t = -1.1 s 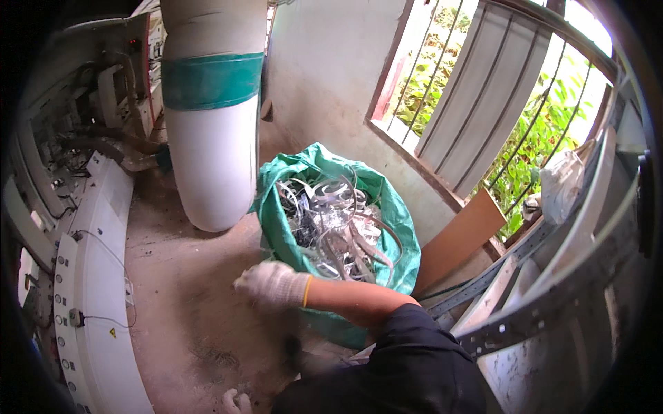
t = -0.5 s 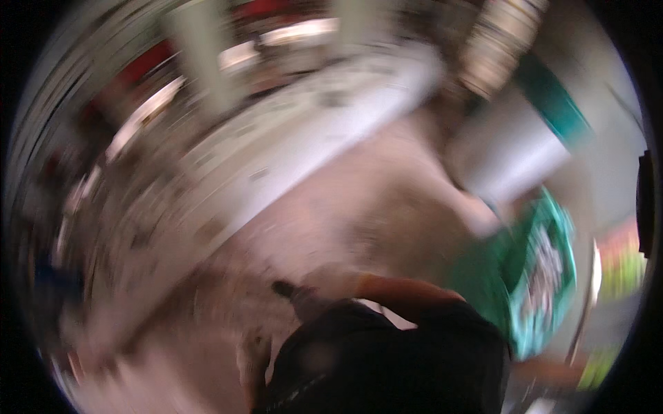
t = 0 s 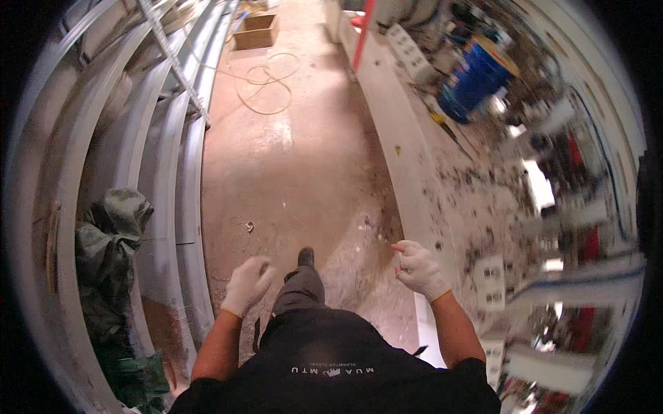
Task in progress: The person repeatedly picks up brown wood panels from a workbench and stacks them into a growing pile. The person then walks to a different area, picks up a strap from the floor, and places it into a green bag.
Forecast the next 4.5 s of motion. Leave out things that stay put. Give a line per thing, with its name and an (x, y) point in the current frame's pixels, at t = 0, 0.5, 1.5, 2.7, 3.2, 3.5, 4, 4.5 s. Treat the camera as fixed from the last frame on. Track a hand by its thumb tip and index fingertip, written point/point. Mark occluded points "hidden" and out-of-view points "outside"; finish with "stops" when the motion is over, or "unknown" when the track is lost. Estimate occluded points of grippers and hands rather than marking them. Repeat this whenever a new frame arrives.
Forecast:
left hand: (274, 271)/(269, 264) (229, 198)/(231, 205) (252, 64)/(249, 66) (281, 0)/(280, 1) outside outside outside outside
right hand: (396, 269)/(399, 267) (355, 151)/(352, 149) (324, 31)/(327, 35) (326, 5)/(326, 7) outside outside outside outside

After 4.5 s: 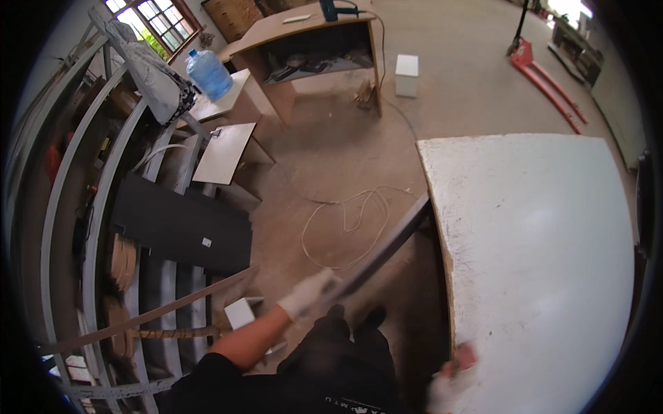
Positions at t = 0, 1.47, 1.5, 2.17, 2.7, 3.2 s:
dark gray cabinet door: (379, 256) (353, 219) (353, 218) (366, 216) stops
clear bottle with black cap: hidden (485, 282) (485, 280) (386, 314) (260, 318) (259, 325)
left hand: (333, 286)/(341, 283) (328, 205)/(322, 186) (326, 204)/(320, 186) (349, 293)/(360, 269) (257, 312)/(252, 296) (228, 324)/(245, 307)
right hand: (448, 362)/(457, 346) (481, 294)/(492, 290) (481, 291)/(492, 288) (380, 327)/(391, 300) (246, 327)/(262, 295) (256, 332)/(279, 307)

